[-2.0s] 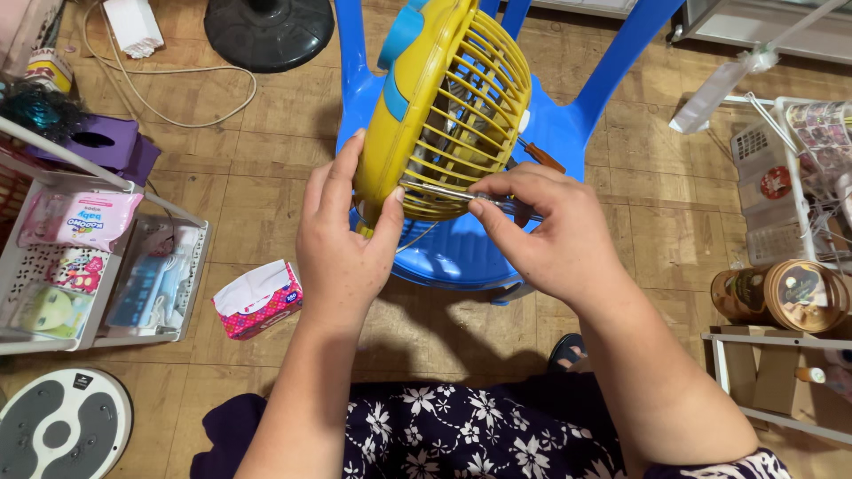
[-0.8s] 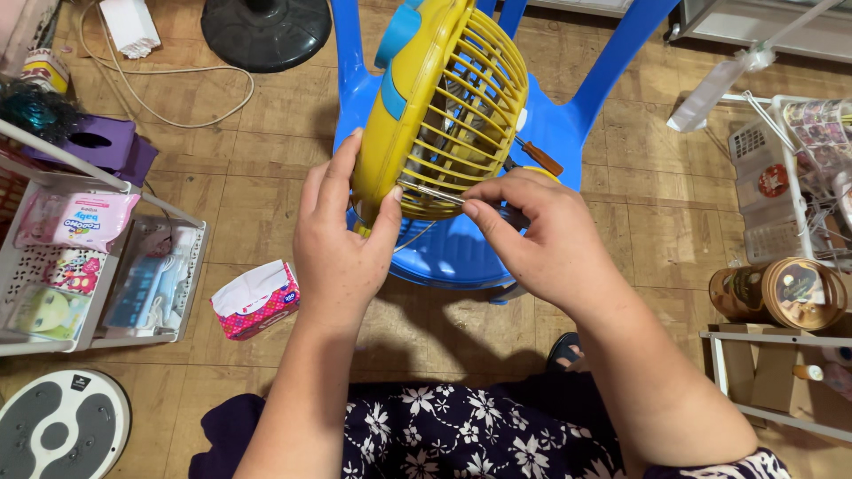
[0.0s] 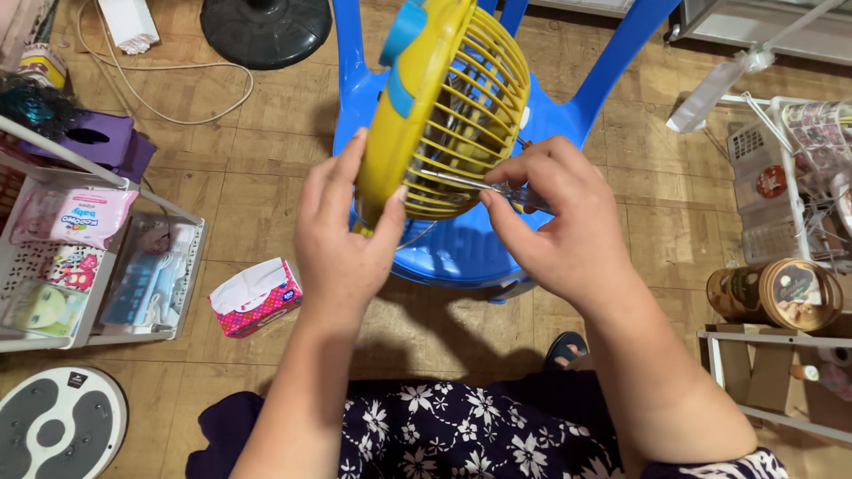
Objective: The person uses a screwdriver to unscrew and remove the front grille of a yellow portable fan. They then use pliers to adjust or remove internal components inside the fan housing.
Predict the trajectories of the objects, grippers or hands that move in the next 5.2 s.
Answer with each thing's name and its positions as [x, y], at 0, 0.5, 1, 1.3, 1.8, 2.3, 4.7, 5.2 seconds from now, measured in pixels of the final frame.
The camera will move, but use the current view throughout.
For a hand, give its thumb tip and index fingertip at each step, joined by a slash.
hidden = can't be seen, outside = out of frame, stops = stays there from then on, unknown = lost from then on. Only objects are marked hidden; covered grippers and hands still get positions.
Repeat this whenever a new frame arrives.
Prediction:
yellow and blue portable fan: [442, 112] [429, 110] [431, 134] [409, 127] [376, 120] [274, 52] [367, 116] [421, 124]
clear-handled screwdriver: [482, 185] [502, 162] [491, 178] [484, 187] [473, 201] stops
white tissue sheet: hidden [578, 217] [578, 217] [578, 217] [578, 217] [578, 217] [639, 167] [508, 140]
left hand: [397, 198]/[361, 134] [390, 194]/[346, 138] [474, 227]/[495, 193] [457, 216]/[469, 176] [420, 203]/[414, 159] [274, 164]/[197, 125] [383, 184]/[328, 160] [394, 206]/[340, 166]
right hand: [486, 198]/[492, 180] [504, 176]/[511, 166] [496, 193]/[479, 177] [472, 214]/[459, 210] [472, 216]/[457, 208] [586, 162]/[559, 146] [619, 174]/[610, 176] [484, 135]/[489, 118]

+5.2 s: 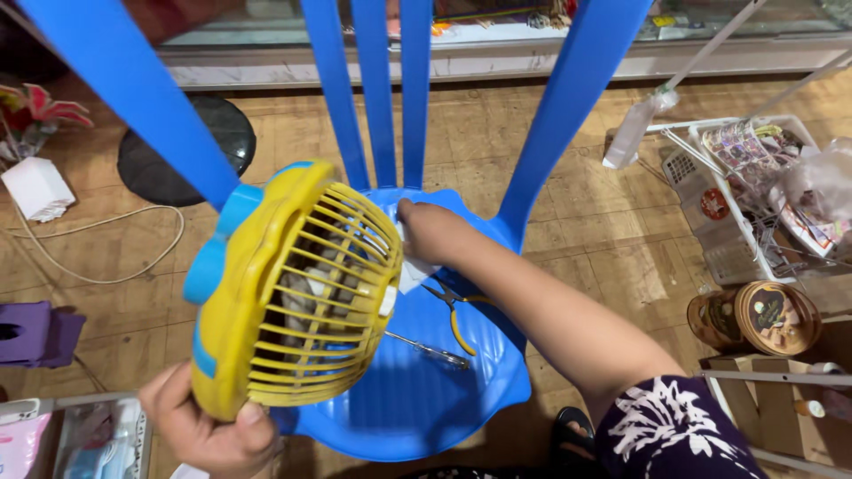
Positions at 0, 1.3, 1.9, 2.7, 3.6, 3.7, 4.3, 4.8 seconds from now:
yellow and blue portable fan: [296, 290] [214, 289] [261, 286] [243, 325] [217, 314] stops
clear-handled screwdriver: [429, 350] [429, 350] [382, 296] [372, 293] [366, 305] [361, 313] [352, 319] [351, 325]
white tissue sheet: [411, 259] [352, 260] stops
left hand: [266, 402]/[208, 364] [213, 391]/[150, 369] [216, 364]/[168, 334] [123, 396]/[117, 339] [82, 395]/[89, 336] [82, 400]/[90, 335] [82, 399]/[93, 333] [82, 402]/[98, 334]
right hand: [401, 243]/[404, 222] [427, 291]/[430, 283] [411, 300]/[413, 285] [382, 292]/[375, 295] [393, 300]/[388, 300] [387, 299]/[382, 299] [386, 302]/[375, 307] [389, 302]/[375, 313]

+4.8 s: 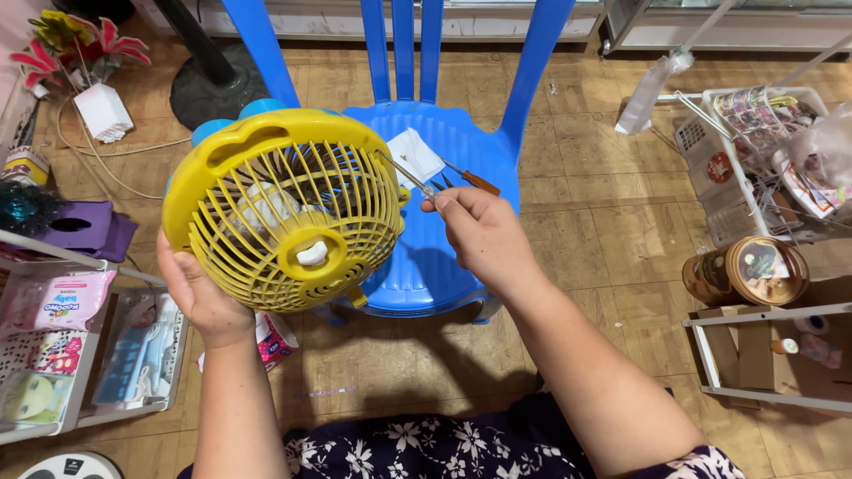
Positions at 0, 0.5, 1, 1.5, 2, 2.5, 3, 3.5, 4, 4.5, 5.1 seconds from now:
yellow and blue portable fan: [284, 209] [285, 210] [288, 210] [285, 209] [302, 216] [298, 221] [292, 227] [316, 239] [318, 245] stops
clear-handled screwdriver: [423, 189] [422, 189] [419, 189] [424, 190] [413, 185] [411, 194] [444, 153] [446, 171] [436, 186] [425, 191] [423, 193]
left hand: [177, 254]/[185, 208] [177, 256]/[187, 208] [181, 266]/[190, 216] [180, 270]/[192, 214] [237, 248]/[200, 200] [245, 220]/[197, 198] [218, 232]/[189, 208] [195, 232]/[225, 224] [211, 233]/[231, 227] [206, 233]/[229, 229] [209, 233]/[234, 235]
right hand: [442, 199]/[426, 212] [441, 198]/[424, 214] [437, 199]/[419, 209] [441, 193]/[421, 203] [425, 201]/[419, 218] [418, 211]/[415, 222] [463, 175]/[452, 191] [472, 186]/[466, 189] [448, 198]/[446, 202] [437, 198]/[434, 201] [425, 204]/[433, 194]

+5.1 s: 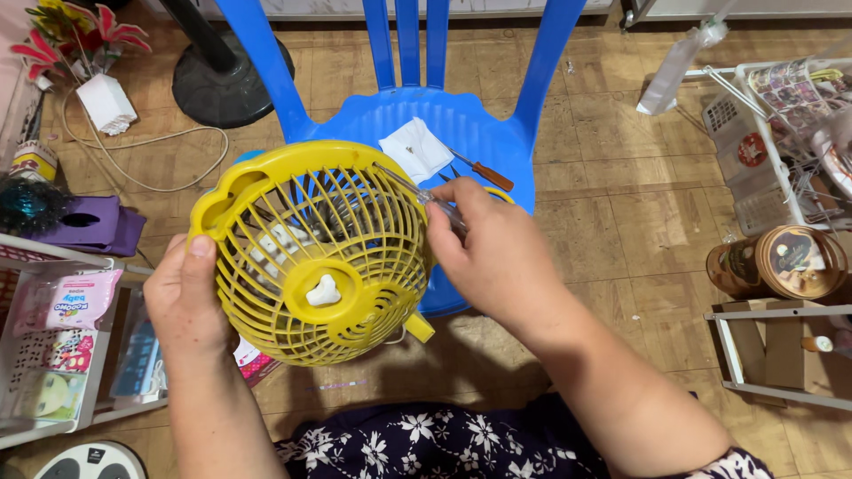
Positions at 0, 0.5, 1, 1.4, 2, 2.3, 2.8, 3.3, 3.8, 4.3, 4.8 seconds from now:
clear-handled screwdriver: [426, 198] [426, 198] [427, 193] [424, 189] [431, 191] [427, 188] [431, 193] [435, 199] [431, 191] [453, 186] [439, 191]
left hand: [203, 240]/[230, 240] [209, 246]/[230, 232] [218, 248]/[237, 236] [215, 247]/[233, 236] [220, 249]/[234, 234] [225, 252]/[236, 233] [223, 250]/[232, 230] [229, 249]/[230, 222] [233, 255]/[236, 227] [221, 249]/[230, 226] [219, 249]/[229, 231]
right hand: [429, 208]/[438, 197] [432, 215]/[440, 205] [431, 204]/[434, 184] [436, 192]/[436, 181] [435, 198]/[445, 168] [439, 197]/[446, 190] [445, 194]/[442, 190] [437, 214]/[435, 188] [447, 207]/[446, 200] [458, 194]/[467, 183] [444, 198]/[454, 187]

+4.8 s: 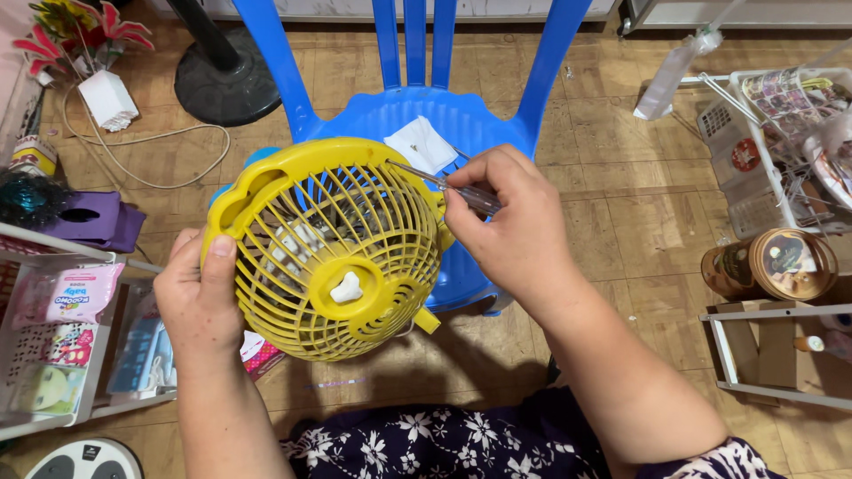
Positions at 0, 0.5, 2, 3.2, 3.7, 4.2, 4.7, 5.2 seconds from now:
left hand: [228, 241]/[237, 224] [241, 244]/[242, 219] [246, 244]/[245, 221] [252, 247]/[246, 218] stops
right hand: [451, 193]/[461, 183] [447, 194]/[448, 189] [452, 201]/[458, 197] [453, 210]/[466, 198] [453, 210]/[460, 193] [455, 201]/[459, 189] stops

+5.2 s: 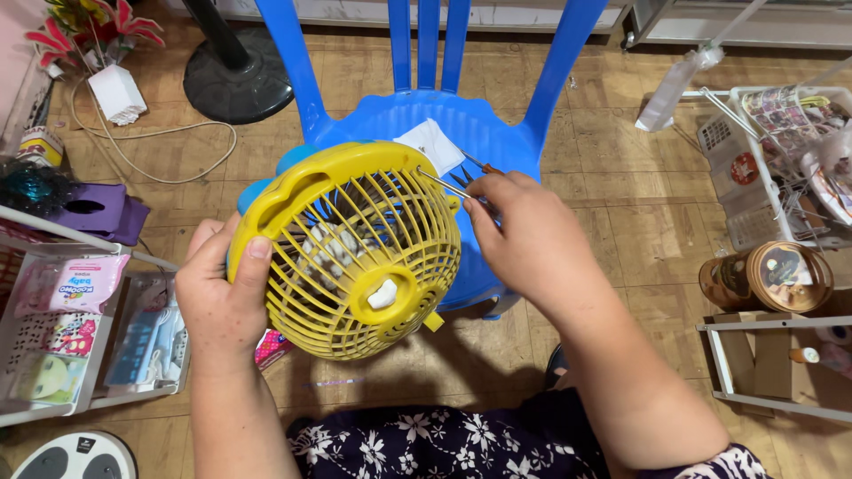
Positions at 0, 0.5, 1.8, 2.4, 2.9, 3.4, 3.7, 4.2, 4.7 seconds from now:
clear-handled screwdriver: [459, 193] [458, 191] [464, 195] [465, 193] [470, 192] [471, 191] [475, 193] [472, 182] [482, 173]
right hand: [470, 203]/[472, 196] [470, 200]/[470, 199] [473, 208]/[480, 198] [475, 205]/[484, 200] [481, 205]/[487, 192] [481, 205]/[484, 191] [480, 208]/[481, 185] [449, 183]/[454, 168] [493, 196]/[481, 176]

